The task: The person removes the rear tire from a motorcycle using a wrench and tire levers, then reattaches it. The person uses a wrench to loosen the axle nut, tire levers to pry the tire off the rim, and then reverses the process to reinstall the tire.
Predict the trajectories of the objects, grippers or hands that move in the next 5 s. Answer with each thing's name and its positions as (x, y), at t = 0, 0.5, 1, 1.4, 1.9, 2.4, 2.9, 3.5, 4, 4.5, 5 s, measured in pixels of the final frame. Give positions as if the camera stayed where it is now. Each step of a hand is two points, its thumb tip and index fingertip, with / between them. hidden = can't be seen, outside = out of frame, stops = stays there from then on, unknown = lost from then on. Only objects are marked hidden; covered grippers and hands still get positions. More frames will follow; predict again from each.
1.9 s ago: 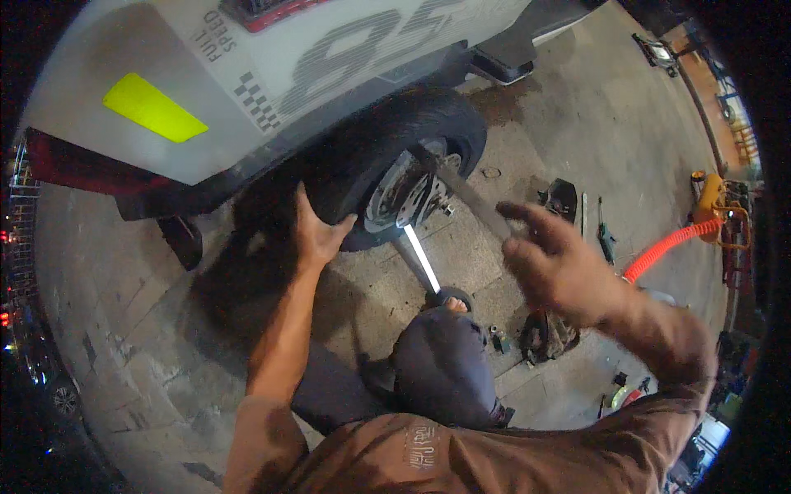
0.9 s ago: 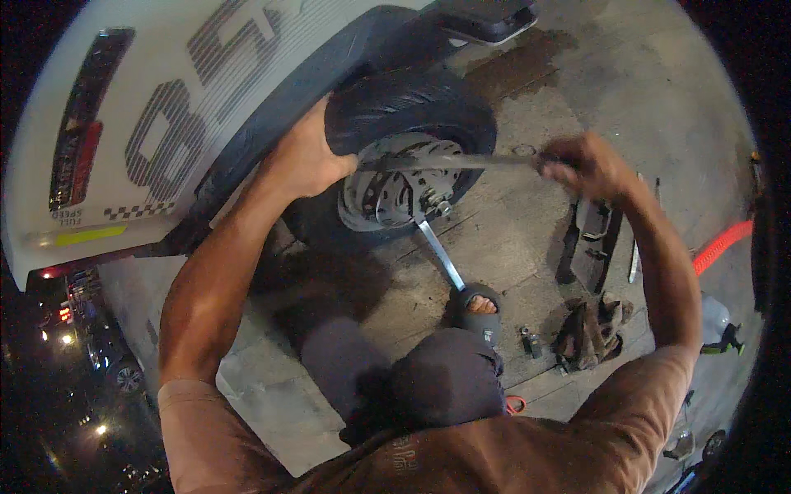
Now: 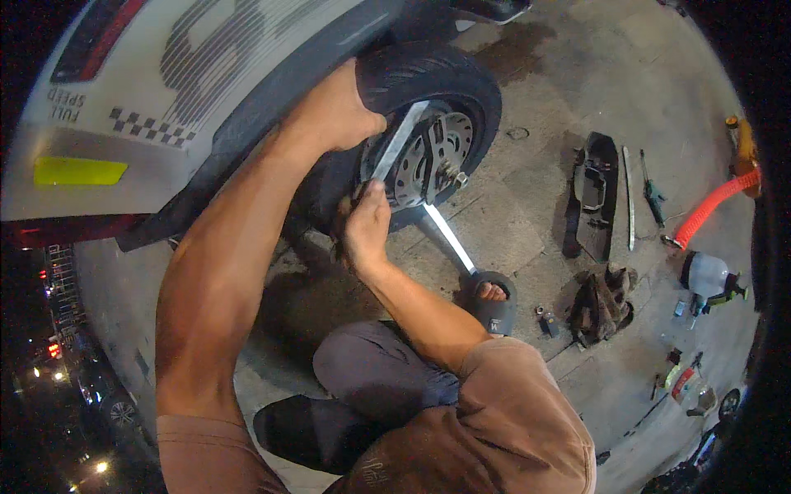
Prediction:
long steel tire lever: (394, 151) (419, 175) (472, 146) (519, 98) (527, 85) (516, 84) (477, 98) (464, 75) (319, 94) (264, 117) (326, 95)
flat steel tire lever: (629, 198) (629, 198) (629, 198) (629, 198) (629, 198) (629, 198) (629, 198) (629, 198) (629, 198) (617, 189) (615, 165)
black scooter tire on its wheel: (405, 142) (403, 143) (406, 142) (403, 138) (395, 148) (415, 130) (399, 151) (404, 144) (409, 149) stops
left hand: (379, 123)/(364, 63) (379, 120)/(355, 53) (382, 123)/(363, 67) (382, 127)/(349, 68) (346, 221)/(284, 194) (402, 130)/(361, 56) (350, 167)/(302, 119) (381, 155)/(323, 96) (366, 96)/(350, 58) (354, 97)/(341, 63) (367, 97)/(355, 59)
right hand: (372, 185)/(354, 200) (397, 217)/(399, 218) (493, 203)/(498, 173) (578, 116)/(544, 100) (588, 86)/(560, 66) (584, 87)/(549, 74) (544, 102)/(509, 90) (531, 70)/(510, 74) (655, 91)/(651, 77) (613, 225)/(628, 226) (618, 215)/(615, 214)

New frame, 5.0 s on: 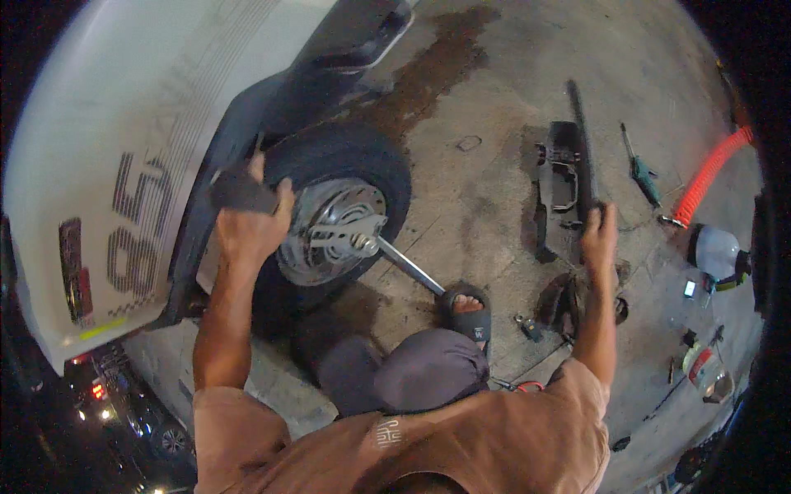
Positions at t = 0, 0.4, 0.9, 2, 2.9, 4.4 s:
long steel tire lever: (245, 194) (310, 154) (346, 133) (309, 128) (310, 117) (241, 225)
flat steel tire lever: (585, 154) (384, 211) (389, 232) (307, 215) (308, 220) (374, 207)
black scooter tire on its wheel: (328, 216) (325, 223) (321, 230) (327, 232) (324, 228) (328, 217)
left hand: (279, 182)/(259, 150) (292, 188)/(257, 152) (305, 180)/(265, 146) (311, 155)/(279, 130) (305, 167)/(278, 143) (288, 183)/(262, 148)
right hand: (593, 212)/(592, 210) (425, 251)/(427, 264) (419, 283)/(413, 300) (296, 233)/(285, 236) (278, 255)/(281, 255) (418, 233)/(425, 237)

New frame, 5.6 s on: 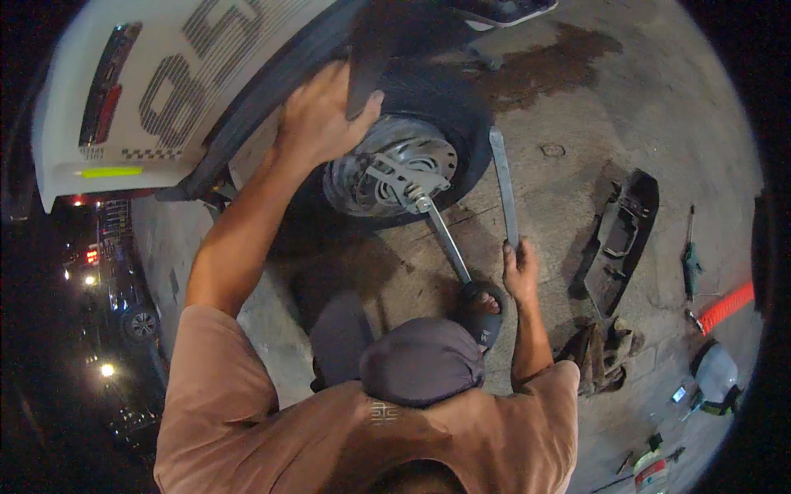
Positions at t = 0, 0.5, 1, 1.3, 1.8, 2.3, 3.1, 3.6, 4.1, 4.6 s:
long steel tire lever: (368, 56) (423, 36) (308, 101) (339, 85) (372, 74) (383, 64) (250, 123) (230, 158) (223, 169) (232, 174)
flat steel tire lever: (506, 191) (535, 223) (525, 234) (525, 234) (525, 234) (525, 234) (525, 234) (525, 234) (525, 234) (536, 219)
black scooter tire on its wheel: (389, 148) (385, 156) (367, 155) (389, 151) (393, 154) (398, 153) (370, 170) (381, 154) stops
left hand: (374, 98)/(359, 63) (391, 95)/(366, 61) (374, 139)/(333, 85) (336, 207)/(299, 164) (344, 208)/(317, 166) (346, 217)/(317, 180) (342, 102)/(331, 78) stops
right hand: (508, 247)/(507, 250) (532, 260)/(544, 260) outside outside outside outside (300, 167)/(306, 100) (390, 195)/(378, 164) (408, 235)/(395, 223) (541, 260)/(555, 259)

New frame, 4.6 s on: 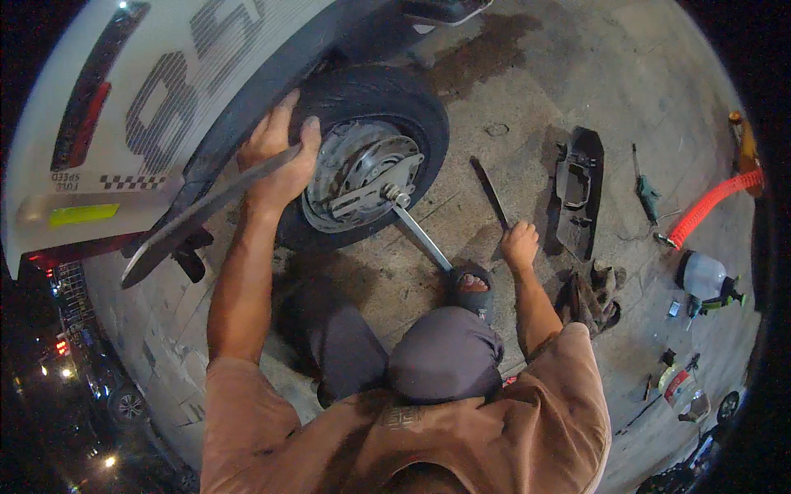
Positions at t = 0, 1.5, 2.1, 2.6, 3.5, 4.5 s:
long steel tire lever: (208, 207) (270, 149) (271, 143) (251, 187) (269, 274) (468, 259)
flat steel tire lever: (493, 198) (343, 159) (334, 184) (376, 191) (426, 157) (491, 49)
black scooter tire on its wheel: (358, 161) (354, 165) (355, 167) (351, 165) (366, 132) (350, 142)
left hand: (310, 120)/(294, 89) (325, 113)/(306, 83) (322, 113)/(304, 86) (317, 120)/(301, 89) (313, 155)/(296, 143) (412, 154)/(419, 92)
right hand: (508, 233)/(520, 228) (335, 174)/(307, 183) (328, 187)/(311, 193) (363, 235)/(363, 244) (448, 204)/(446, 231) (533, 23)/(495, 57)

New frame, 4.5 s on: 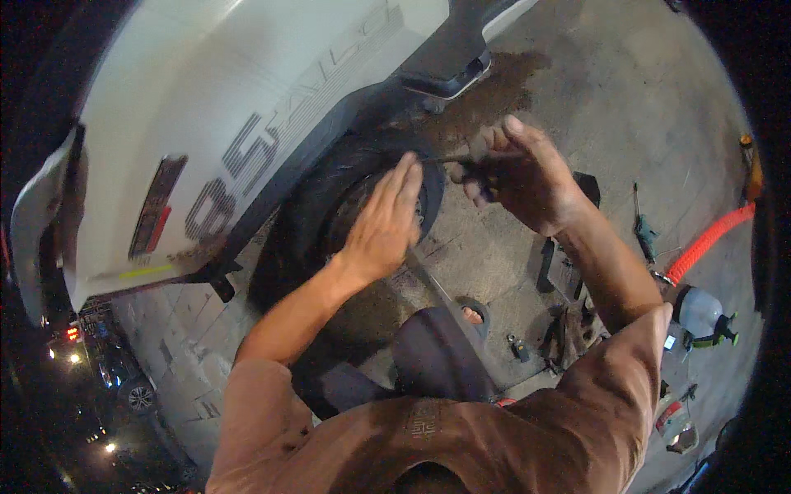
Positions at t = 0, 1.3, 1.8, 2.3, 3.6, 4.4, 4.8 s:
long steel tire lever: (447, 309) (508, 184) (478, 263) (351, 258) (347, 220) (356, 221) (353, 223)
flat steel tire lever: (463, 159) (482, 156) (451, 154) (451, 155) (456, 138) (459, 141) (463, 135)
black scooter tire on its wheel: (358, 210) (373, 223) (376, 218) (375, 218) (385, 210) stops
left hand: (410, 218)/(415, 170) (438, 171)/(437, 148) (416, 162)/(395, 139) (417, 161)/(393, 150) (420, 153)/(395, 145) stops
right hand: (507, 124)/(474, 154) (566, 214)/(552, 196) (485, 257)/(466, 268) (343, 273)/(328, 281) (341, 221)/(327, 225) (345, 243)/(323, 249) (339, 234)/(319, 244)

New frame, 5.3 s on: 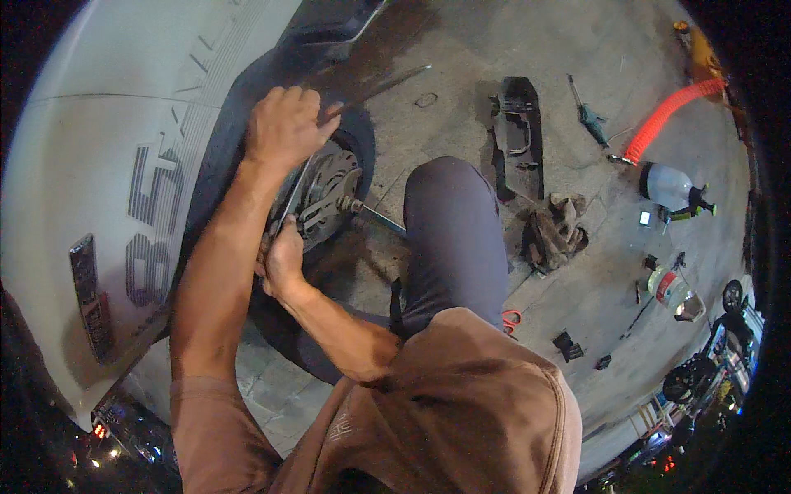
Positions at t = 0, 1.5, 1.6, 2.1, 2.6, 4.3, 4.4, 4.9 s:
long steel tire lever: (292, 204) (372, 167) (376, 163) (391, 151) (410, 114) (376, 136) stops
flat steel tire lever: (377, 90) (394, 110) (396, 109) (394, 108) (365, 106) (376, 101) (383, 93) (366, 78)
left hand: (333, 111)/(309, 108) (334, 112)/(313, 110) (333, 110)/(313, 111) (331, 110)/(313, 111) (331, 114)/(313, 112) (279, 242)/(240, 216) (281, 241)/(240, 219) (283, 186)/(232, 179)
right hand: (290, 214)/(271, 233) (381, 200)/(387, 216) (389, 193)/(396, 209) (413, 181)/(419, 189) (443, 124)/(439, 122) (402, 65)/(400, 82) (387, 66)/(389, 82) (377, 40)/(374, 60)

